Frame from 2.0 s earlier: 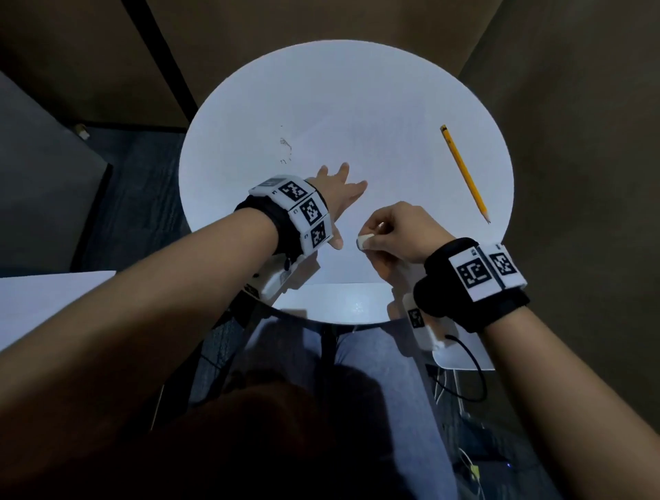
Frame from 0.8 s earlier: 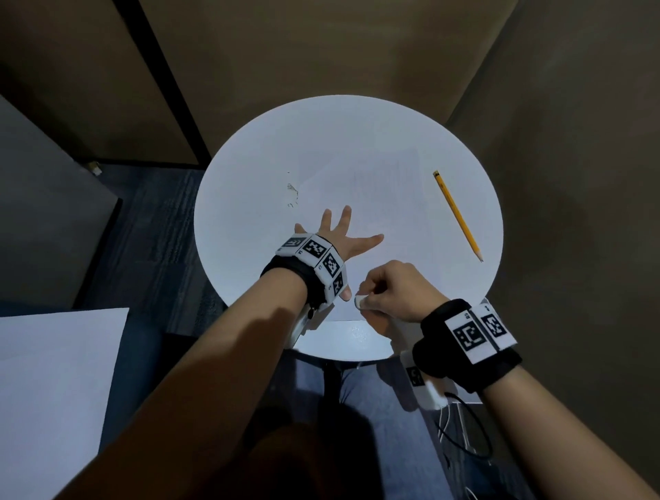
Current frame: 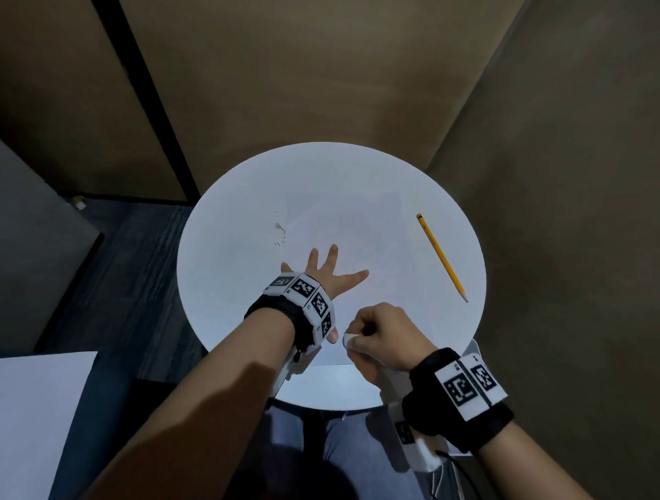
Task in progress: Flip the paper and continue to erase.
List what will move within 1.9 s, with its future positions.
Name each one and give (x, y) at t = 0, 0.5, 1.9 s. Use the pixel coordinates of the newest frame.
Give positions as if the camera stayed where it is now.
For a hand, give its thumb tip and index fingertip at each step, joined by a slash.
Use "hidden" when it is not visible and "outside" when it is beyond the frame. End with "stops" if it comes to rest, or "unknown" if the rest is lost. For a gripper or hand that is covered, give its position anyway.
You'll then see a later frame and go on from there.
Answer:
small white eraser: (350, 340) (348, 331) (344, 317)
left hand: (328, 343)/(365, 270) (329, 342)/(364, 269) (349, 289)/(356, 261)
right hand: (346, 334)/(348, 337) (344, 327)/(348, 331) (341, 313)/(344, 315)

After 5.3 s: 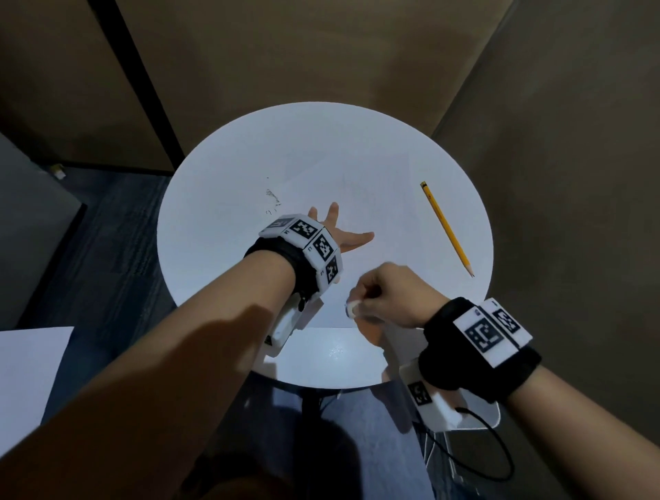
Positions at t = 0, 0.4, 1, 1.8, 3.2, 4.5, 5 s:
small white eraser: (352, 308) (351, 293) (349, 320) (354, 317) (362, 302) (368, 311) (365, 296)
right hand: (347, 304)/(351, 308) (348, 290)/(349, 295) (343, 313)/(346, 315) (351, 313)/(359, 322) (357, 297)/(367, 303) (364, 307)/(371, 314) (362, 296)/(365, 299)

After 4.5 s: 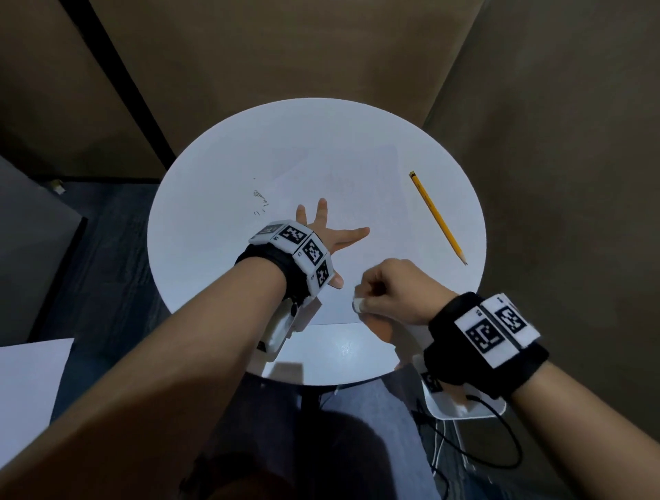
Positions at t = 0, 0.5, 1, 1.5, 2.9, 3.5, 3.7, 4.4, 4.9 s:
small white eraser: (359, 305) (355, 290) (365, 308) (362, 301) (373, 309) (373, 306) (360, 282) (368, 290) (377, 292)
left hand: (339, 289)/(363, 226) (339, 288)/(363, 226) (341, 291)/(364, 227) (340, 289)/(362, 225) (337, 287)/(362, 226) (338, 286)/(362, 226) (338, 288)/(362, 226) (340, 289)/(362, 225) (363, 302)/(365, 226)
right hand: (355, 301)/(362, 308) (353, 291)/(356, 293) (359, 305)/(369, 308) (359, 296)/(362, 298) (369, 300)/(370, 303) (371, 300)/(372, 304) (358, 277)/(359, 281) (366, 288)/(369, 293) (371, 286)/(377, 290)

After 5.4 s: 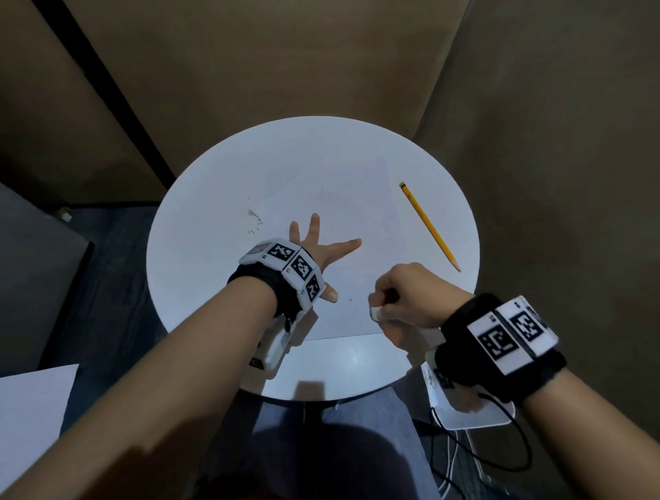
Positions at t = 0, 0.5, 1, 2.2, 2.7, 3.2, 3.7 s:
small white eraser: (375, 313) (365, 300) (374, 309) (376, 313) (365, 305) (380, 319) (372, 291)
left hand: (337, 305)/(355, 238) (338, 293)/(363, 226) (340, 287)/(362, 221) (340, 291)/(364, 222) (341, 287)/(364, 226) (341, 274)/(364, 227) (344, 273)/(365, 224)
right hand: (371, 309)/(379, 311) (362, 297)/(364, 299) (371, 305)/(376, 306) (371, 306)/(374, 307) (359, 297)/(362, 301) (377, 316)/(387, 318) (364, 285)/(367, 288)

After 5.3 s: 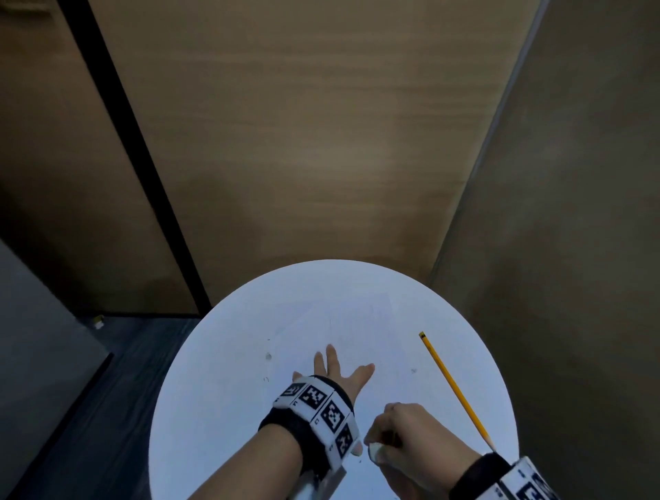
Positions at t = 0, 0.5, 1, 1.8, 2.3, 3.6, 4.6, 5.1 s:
small white eraser: (375, 452) (380, 453) (385, 463) (371, 410) (342, 408) (361, 424) (367, 422) (383, 446)
white paper sheet with faint pencil marks: (338, 381) (338, 381) (338, 381) (333, 368) (331, 366) (324, 356) stops
left hand: (353, 451)/(371, 365) (367, 414)/(362, 358) (365, 405)/(352, 356) (330, 408)/(352, 345) (337, 386)/(350, 339) (349, 456)/(380, 364) stops
right hand: (365, 440)/(358, 439) (374, 447)/(370, 450) (377, 452)/(374, 454) (371, 403)/(366, 403) (339, 403)/(334, 400) (360, 417)/(352, 415) (364, 415)/(356, 414) (389, 430)/(374, 437)

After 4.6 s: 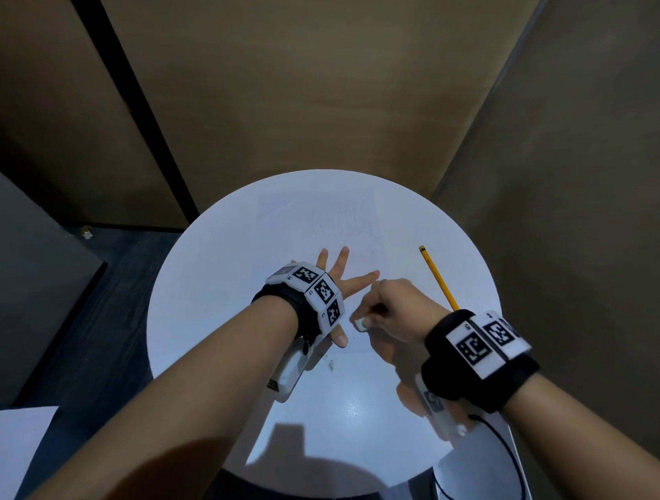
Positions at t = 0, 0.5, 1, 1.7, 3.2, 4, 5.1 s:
small white eraser: (362, 324) (375, 344) (367, 341) (378, 327) (398, 331) (387, 320) (392, 324)
left hand: (339, 351)/(375, 271) (339, 351)/(374, 271) (339, 349)/(374, 272) (339, 350)/(374, 271) (340, 352)/(373, 271) (372, 336)/(382, 274) (371, 334)/(382, 273)
right hand: (359, 317)/(351, 317) (382, 331)/(367, 337) (369, 325)/(353, 330) (380, 317)/(364, 320) (401, 325)/(391, 329) (385, 318)/(384, 321) (387, 318)/(389, 325)

